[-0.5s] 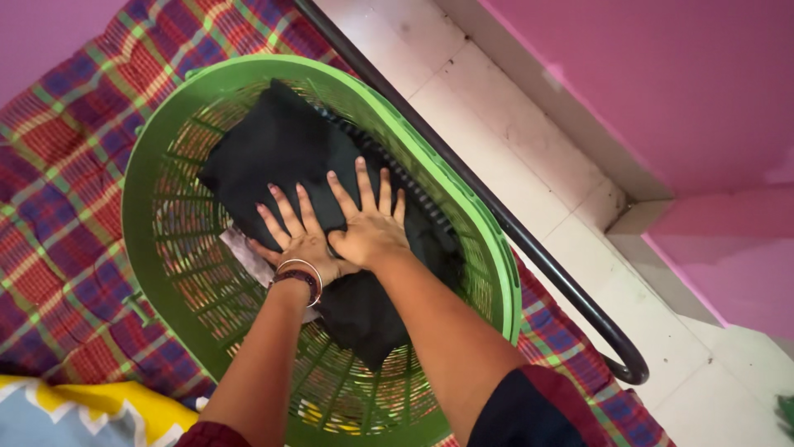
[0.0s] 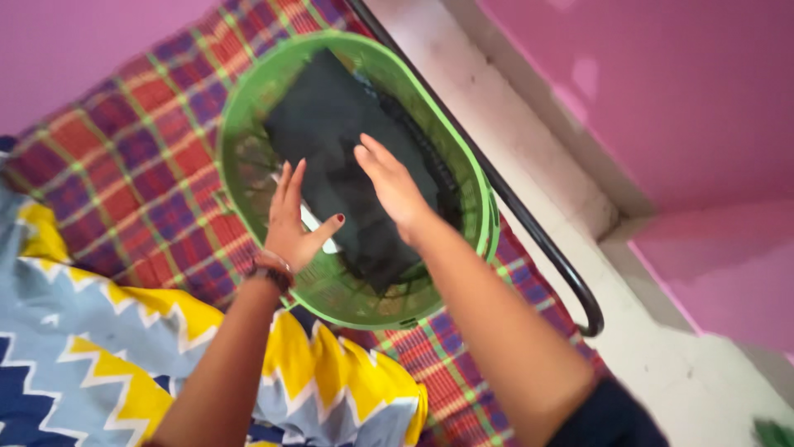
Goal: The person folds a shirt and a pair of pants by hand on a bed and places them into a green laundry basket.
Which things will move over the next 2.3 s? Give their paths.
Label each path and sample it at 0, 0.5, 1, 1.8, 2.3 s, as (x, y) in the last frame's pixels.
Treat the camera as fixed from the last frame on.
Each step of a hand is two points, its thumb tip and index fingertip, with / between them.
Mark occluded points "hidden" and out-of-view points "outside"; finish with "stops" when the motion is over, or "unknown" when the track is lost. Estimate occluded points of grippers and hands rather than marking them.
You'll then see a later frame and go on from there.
left hand: (342, 228)/(300, 169) (62, 432)/(162, 305) unknown
right hand: (354, 163)/(359, 145) (393, 308)/(321, 250) unknown

